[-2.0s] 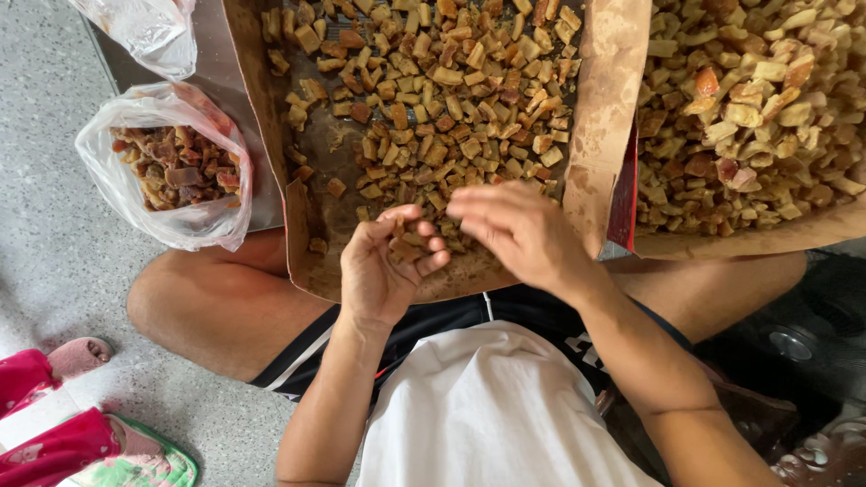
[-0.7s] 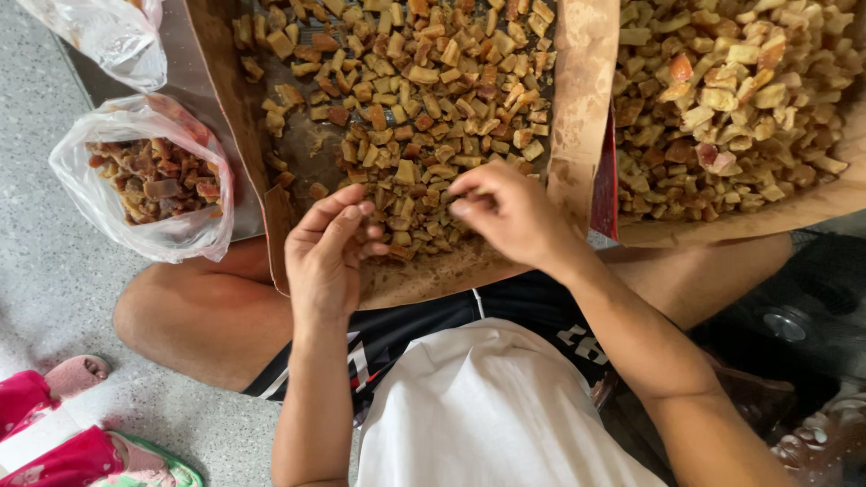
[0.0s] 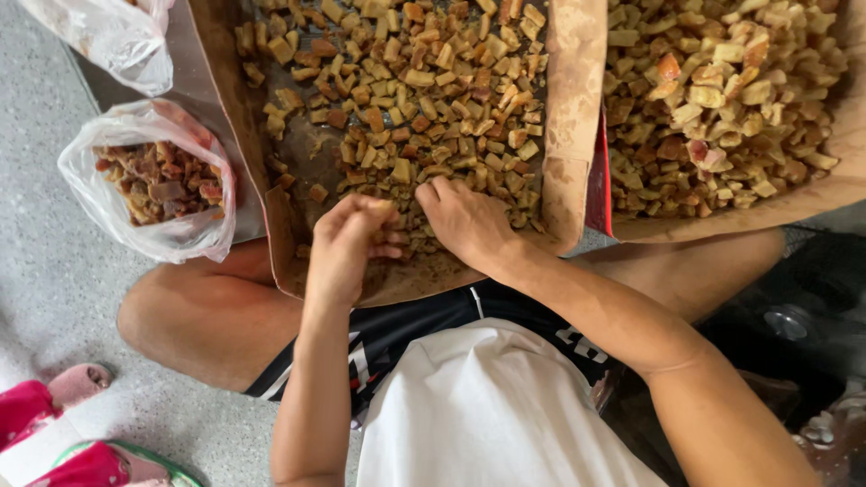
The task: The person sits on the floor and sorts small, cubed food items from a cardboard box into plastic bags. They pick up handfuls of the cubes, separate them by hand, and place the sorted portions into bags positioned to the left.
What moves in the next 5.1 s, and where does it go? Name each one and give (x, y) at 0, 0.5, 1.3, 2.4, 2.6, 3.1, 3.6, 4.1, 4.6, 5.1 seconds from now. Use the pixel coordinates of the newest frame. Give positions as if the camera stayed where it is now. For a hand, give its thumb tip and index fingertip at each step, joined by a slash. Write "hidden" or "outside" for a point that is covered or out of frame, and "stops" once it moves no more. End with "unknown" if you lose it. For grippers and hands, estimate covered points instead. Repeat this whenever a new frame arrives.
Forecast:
handful of yellow food cubes: hidden hidden hidden (390, 211) (386, 226) (335, 218) (336, 231) (361, 226) (387, 220) (448, 226)
left hand: (379, 209)/(386, 209) (332, 212)/(362, 184) (373, 210)/(365, 185) (354, 195)/(389, 188) (359, 195)/(394, 191) (315, 197)/(341, 186) (329, 200)/(357, 199) (433, 239)/(428, 230) (359, 216)/(392, 190) (414, 241)/(425, 212)
right hand: (435, 206)/(431, 195) (482, 183)/(441, 186) (728, 72)/(739, 45) (470, 197)/(474, 195) (472, 193)/(454, 184) (417, 217)/(409, 197) (428, 202)/(432, 195) (487, 195)/(465, 194) (494, 177)/(460, 180) (474, 184)/(434, 194)

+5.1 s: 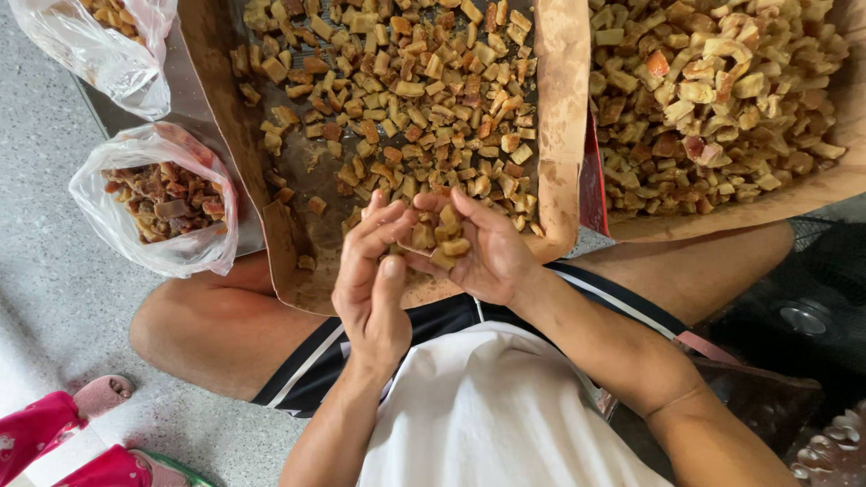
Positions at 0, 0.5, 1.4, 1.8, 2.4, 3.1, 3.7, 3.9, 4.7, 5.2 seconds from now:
handful of yellow food cubes: (441, 235) (488, 227) hidden hidden hidden hidden hidden hidden hidden hidden
handful of yellow food cubes: hidden hidden hidden (374, 221) (338, 222) (463, 219) (471, 215) (472, 212) (534, 189) hidden
left hand: (399, 255)/(410, 226) (419, 252)/(417, 233) (419, 235)/(392, 193) (355, 215)/(374, 195) (351, 230)/(322, 188) (367, 216)/(402, 184) (364, 214)/(395, 188) (350, 213)/(380, 185) (351, 229)/(375, 214) (418, 221)/(415, 166)
right hand: (465, 192)/(424, 204) (500, 171)/(462, 188) (464, 218)/(446, 178) (449, 209)/(447, 198) (411, 255)/(400, 228) (489, 188)/(446, 189) (503, 164)/(447, 179) (511, 161)/(451, 177) (548, 182)/(542, 183) (610, 128)/(614, 126)

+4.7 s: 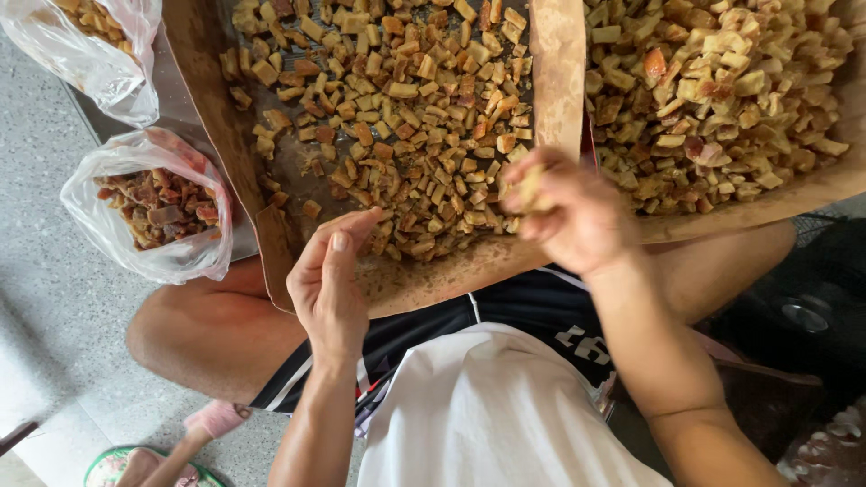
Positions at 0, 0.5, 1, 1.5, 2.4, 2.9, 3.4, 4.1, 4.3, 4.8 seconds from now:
handful of yellow food cubes: hidden hidden hidden hidden hidden (422, 202) (447, 227) (453, 231) (453, 234) (449, 226)
left hand: (342, 234)/(367, 218) (412, 222)/(409, 167) (411, 241)/(385, 230) (343, 261)/(335, 255) (329, 254)/(315, 240) (370, 226)/(373, 206) (392, 215)/(396, 194) (437, 256)/(423, 220) (451, 259)/(431, 238) (392, 230)/(391, 216)
right hand: (543, 184)/(538, 185) (607, 127)/(611, 125) (447, 193)/(438, 182) (280, 176)/(250, 148) (265, 52)/(234, 51) (445, 183)/(393, 153) (470, 206)/(418, 191) (480, 181)/(421, 196) (483, 188)/(423, 194) (488, 186)/(435, 185)

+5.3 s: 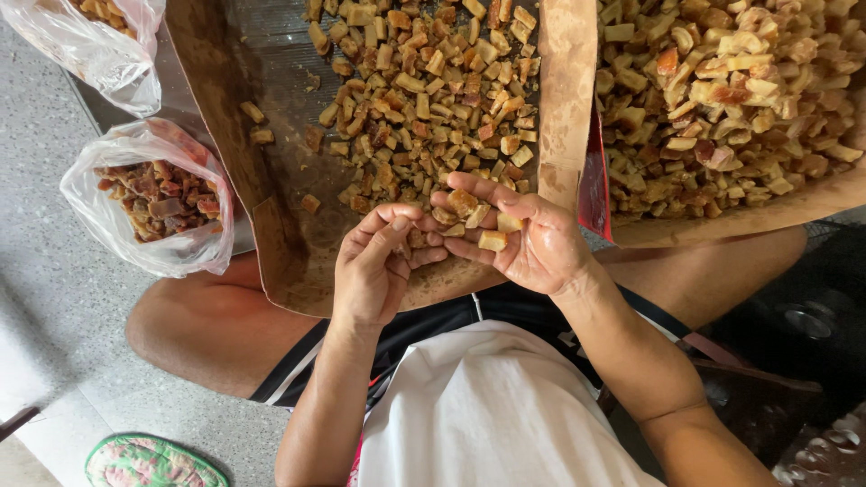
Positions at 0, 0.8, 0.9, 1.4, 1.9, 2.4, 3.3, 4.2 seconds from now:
handful of yellow food cubes: (467, 221) (446, 224) (449, 224) (452, 223) (449, 220) (427, 232) hidden hidden
left hand: (396, 219)/(413, 210) (408, 224)/(421, 196) (399, 230)/(419, 196) (364, 224)/(413, 191) (365, 216)/(410, 193) (387, 236)/(409, 226) (408, 248)/(385, 207) (337, 241)/(353, 214)
right hand: (507, 196)/(454, 177) (475, 208)/(453, 187) (481, 194)/(455, 179) (514, 165)/(452, 170) (505, 166)/(448, 170) (454, 198)/(415, 197) (741, 70)/(769, 42) (410, 177)/(383, 172)

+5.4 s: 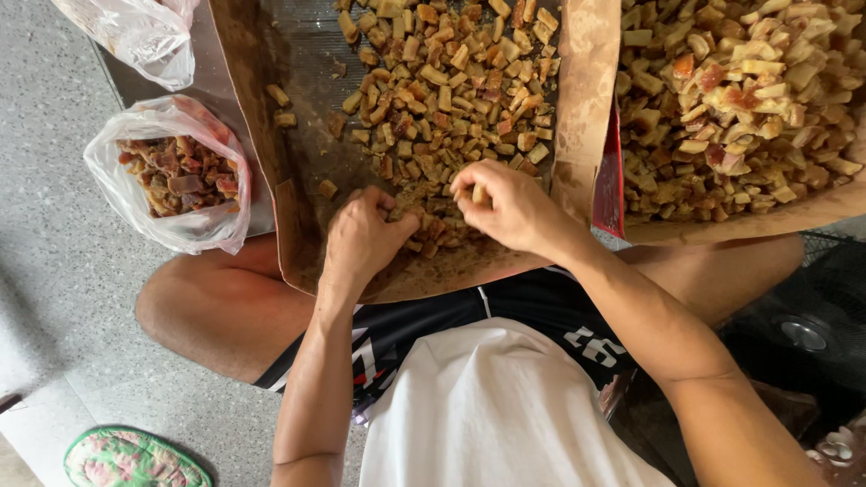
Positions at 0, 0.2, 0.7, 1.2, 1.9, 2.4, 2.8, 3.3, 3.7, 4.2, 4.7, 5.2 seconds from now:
handful of yellow food cubes: (406, 216) (412, 214) (417, 225) (464, 210) (444, 231) (572, 165) hidden hidden hidden hidden hidden hidden
handful of yellow food cubes: hidden hidden hidden hidden hidden hidden hidden hidden (401, 222) (409, 225) (385, 252) (357, 221)
left hand: (413, 215)/(387, 205) (407, 212)/(407, 211) (387, 193)/(420, 182) (378, 213)/(395, 175) (418, 259)/(421, 203) (366, 235)/(377, 204) (432, 251)/(407, 202) (424, 241)/(408, 217) (369, 202)/(399, 191) (374, 207)/(410, 187) (380, 220)/(392, 202) (343, 175)/(367, 165)
right hand: (457, 207)/(454, 192) (449, 182)/(438, 166) (452, 170)/(441, 167) (510, 166)/(464, 168) (466, 199)/(433, 198) (574, 171)/(577, 145) (655, 132)/(674, 113) (482, 223)/(475, 200) (466, 238)/(455, 205) (452, 235)/(444, 210) (459, 202)/(454, 183) (368, 111)/(361, 82)

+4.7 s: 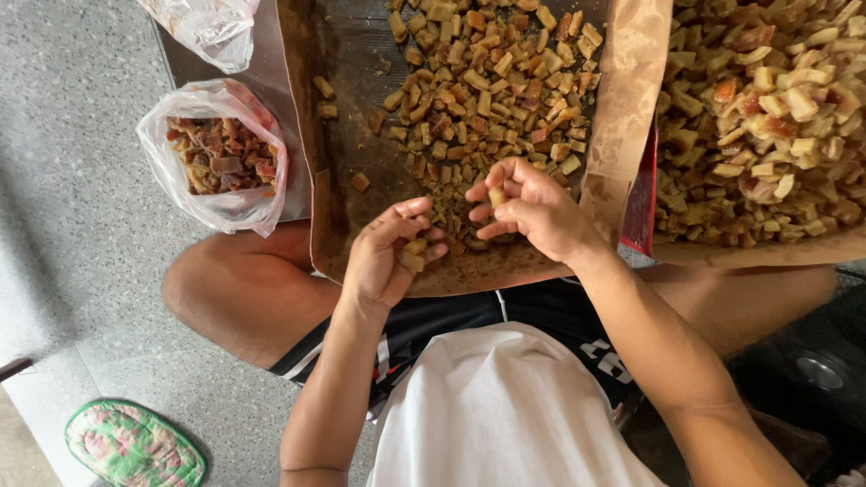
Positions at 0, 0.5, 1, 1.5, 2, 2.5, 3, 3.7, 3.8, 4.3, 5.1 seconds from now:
handful of yellow food cubes: (414, 252) (389, 220) (384, 201) (374, 207) (371, 205) (352, 195) hidden hidden hidden hidden hidden
left hand: (412, 220)/(424, 204) (381, 174)/(403, 167) (369, 159)/(395, 153) (347, 166)/(368, 154) (344, 179)/(368, 150) (300, 168)/(346, 133) (273, 191)/(351, 137) (312, 156)/(367, 138) (344, 167)/(381, 151) (649, 169)/(708, 60) outside
right hand: (492, 206)/(488, 189) (406, 117)/(402, 89) (426, 137)/(416, 123) (406, 102)/(404, 100) (385, 134)/(390, 149) (415, 124)/(378, 132) (381, 185)/(388, 180) (730, 103)/outside (691, 149)/outside (653, 174)/(771, 50) (762, 24)/outside

